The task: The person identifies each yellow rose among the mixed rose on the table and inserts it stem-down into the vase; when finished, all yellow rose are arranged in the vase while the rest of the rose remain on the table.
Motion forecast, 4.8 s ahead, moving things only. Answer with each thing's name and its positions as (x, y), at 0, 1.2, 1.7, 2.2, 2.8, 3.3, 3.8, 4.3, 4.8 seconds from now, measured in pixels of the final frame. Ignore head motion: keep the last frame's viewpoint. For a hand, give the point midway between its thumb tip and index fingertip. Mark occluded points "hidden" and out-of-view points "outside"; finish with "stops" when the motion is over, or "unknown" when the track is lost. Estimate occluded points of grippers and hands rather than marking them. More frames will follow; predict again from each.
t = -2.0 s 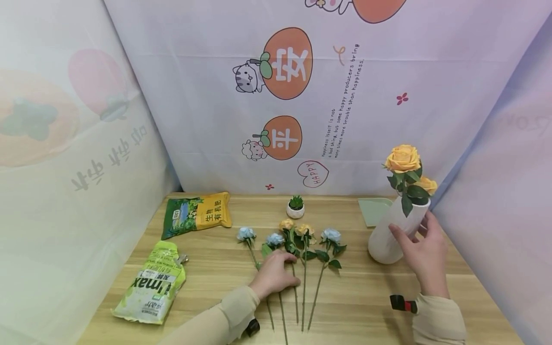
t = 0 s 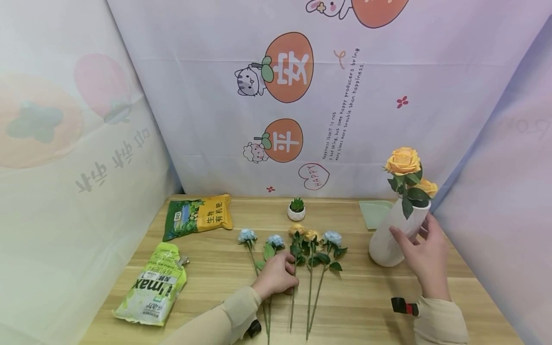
yellow rose: (297, 249) (304, 230) (311, 212) (322, 188) (360, 148) (390, 125) (401, 125) (414, 134) (420, 129)
left hand: (302, 271) (308, 255) (317, 238) (333, 217) (376, 184) (406, 160) (416, 155) (425, 164) (427, 161)

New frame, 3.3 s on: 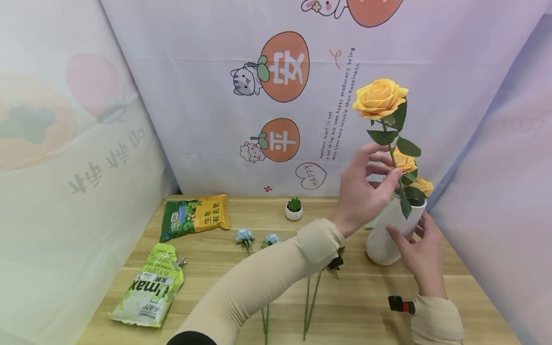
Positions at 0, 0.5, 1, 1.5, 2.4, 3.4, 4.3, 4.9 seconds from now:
yellow rose: (386, 125) (397, 124) (410, 134) (415, 128) (420, 147) (405, 162) (408, 178) (407, 178)
left hand: (401, 160) (411, 154) (421, 163) (422, 160) (417, 173) (415, 186) (411, 197) (408, 200)

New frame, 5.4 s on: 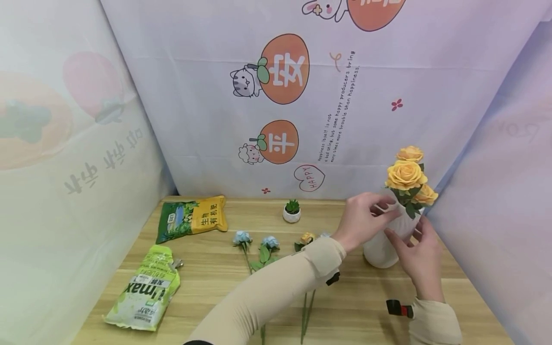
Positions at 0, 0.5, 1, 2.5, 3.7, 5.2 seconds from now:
yellow rose: (307, 241) (307, 241) (307, 241) (307, 254) (305, 254) (337, 196)
left hand: (403, 208) (365, 227) (341, 250) (312, 269) (308, 267) (342, 217)

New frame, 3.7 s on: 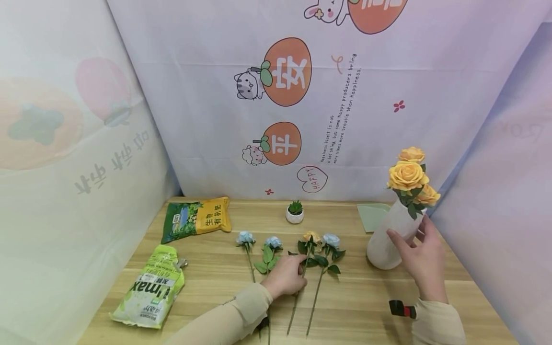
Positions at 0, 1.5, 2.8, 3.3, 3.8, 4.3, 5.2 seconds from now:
yellow rose: (308, 254) (339, 196) (424, 121) (444, 125) (450, 135) (455, 146) (459, 163)
left hand: (311, 267) (344, 217) (431, 157) (444, 159) (443, 166) (444, 172) (440, 191)

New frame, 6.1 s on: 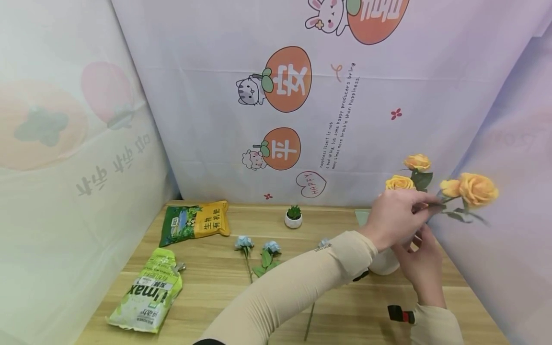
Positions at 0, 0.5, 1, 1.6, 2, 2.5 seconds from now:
yellow rose: (466, 196) (434, 192) (439, 194) stops
left hand: (445, 206) (429, 211) (420, 215) (382, 228) (332, 232) (287, 246)

